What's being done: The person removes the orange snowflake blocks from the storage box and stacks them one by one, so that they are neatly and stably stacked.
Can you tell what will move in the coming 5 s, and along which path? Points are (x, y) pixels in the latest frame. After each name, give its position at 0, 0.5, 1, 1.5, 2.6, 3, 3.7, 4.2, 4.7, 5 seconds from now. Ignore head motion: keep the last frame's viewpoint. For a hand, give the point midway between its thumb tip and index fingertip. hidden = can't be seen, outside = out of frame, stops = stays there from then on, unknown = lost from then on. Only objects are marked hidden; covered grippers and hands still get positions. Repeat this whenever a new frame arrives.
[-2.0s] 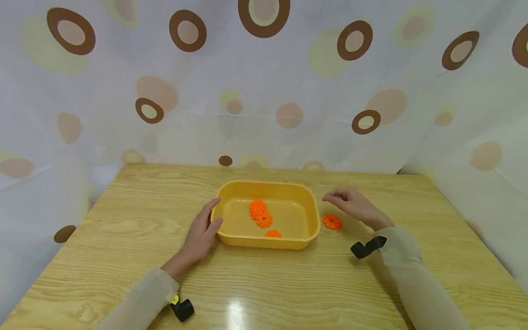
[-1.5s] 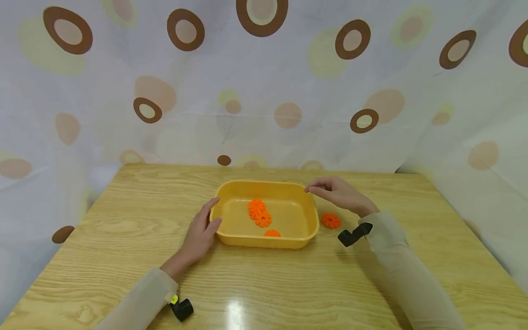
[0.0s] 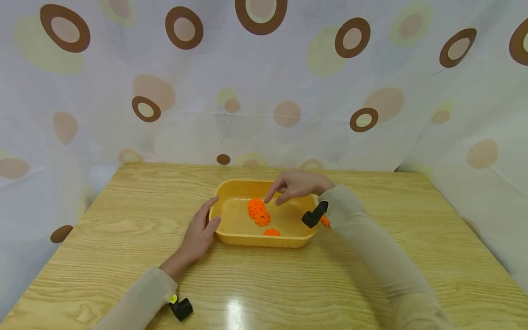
orange snowflake block: (271, 233) (271, 233) (271, 233) (268, 232) (264, 230) (265, 229) (262, 222) (262, 212) (265, 199) (270, 192)
right hand: (277, 202) (273, 219) (275, 230) (273, 230) (270, 228) (271, 227) (273, 215) (273, 209) (276, 198) (281, 193)

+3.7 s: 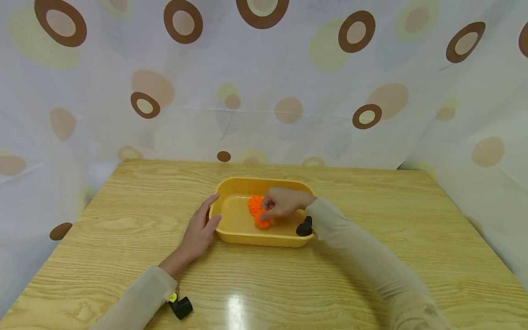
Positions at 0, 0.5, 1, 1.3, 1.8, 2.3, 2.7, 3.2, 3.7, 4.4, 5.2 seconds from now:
orange snowflake block: (262, 221) (263, 210) (266, 198) (271, 190) (290, 185) (306, 185) (318, 185) (328, 197) (332, 205) (332, 216) (331, 218)
right hand: (274, 214) (274, 207) (277, 197) (282, 191) (300, 186) (312, 184) (325, 186) (334, 194) (338, 202) (338, 210) (339, 207)

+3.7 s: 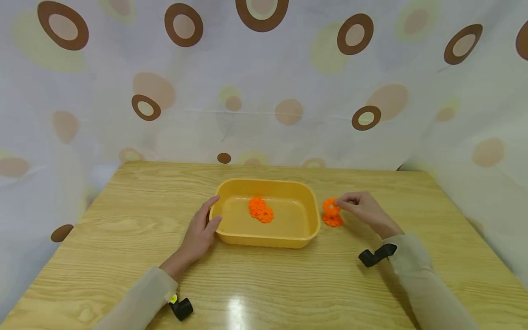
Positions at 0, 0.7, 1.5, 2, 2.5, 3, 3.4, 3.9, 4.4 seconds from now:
orange snowflake block: (332, 206) (332, 216) stops
right hand: (338, 203) (338, 211) (339, 208) (337, 200) (324, 190) (309, 185) (299, 188) (289, 192) (278, 193)

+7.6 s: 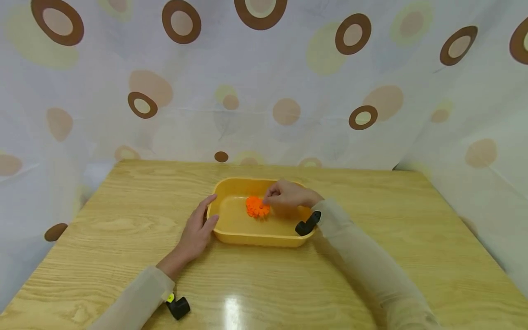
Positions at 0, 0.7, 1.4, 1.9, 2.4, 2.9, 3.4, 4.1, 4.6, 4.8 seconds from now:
orange snowflake block: (261, 209) (273, 183) (301, 187) (316, 193) (323, 197) (329, 214) stops
right hand: (270, 203) (281, 181) (310, 185) (324, 191) (332, 195) (334, 208) (334, 209) (334, 203) (332, 201) (330, 197)

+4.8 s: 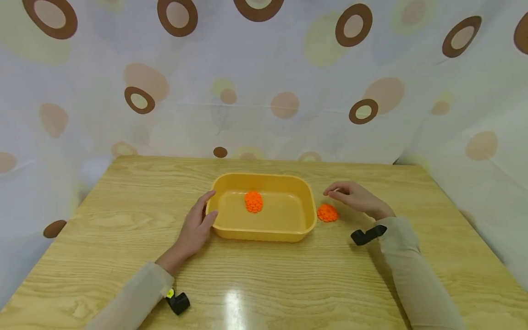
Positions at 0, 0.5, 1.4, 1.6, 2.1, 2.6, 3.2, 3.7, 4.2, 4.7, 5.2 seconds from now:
right hand: (330, 193) (321, 188) (288, 183) (281, 182) (271, 184) (264, 190) (260, 196) (259, 198) stops

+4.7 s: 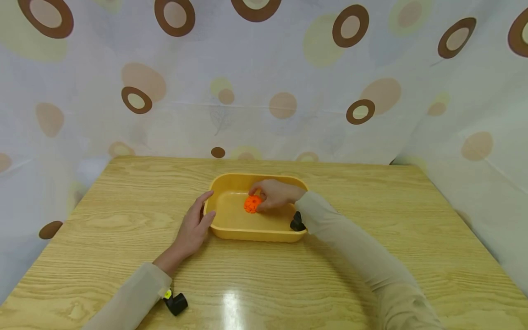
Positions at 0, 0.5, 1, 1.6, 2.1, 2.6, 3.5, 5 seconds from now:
orange snowflake block: (254, 201) (254, 200) (255, 196) (255, 193) (262, 188) (276, 188) (314, 192) (325, 210)
right hand: (260, 201) (259, 201) (259, 196) (260, 193) (266, 190) (279, 190) (317, 193) (330, 206)

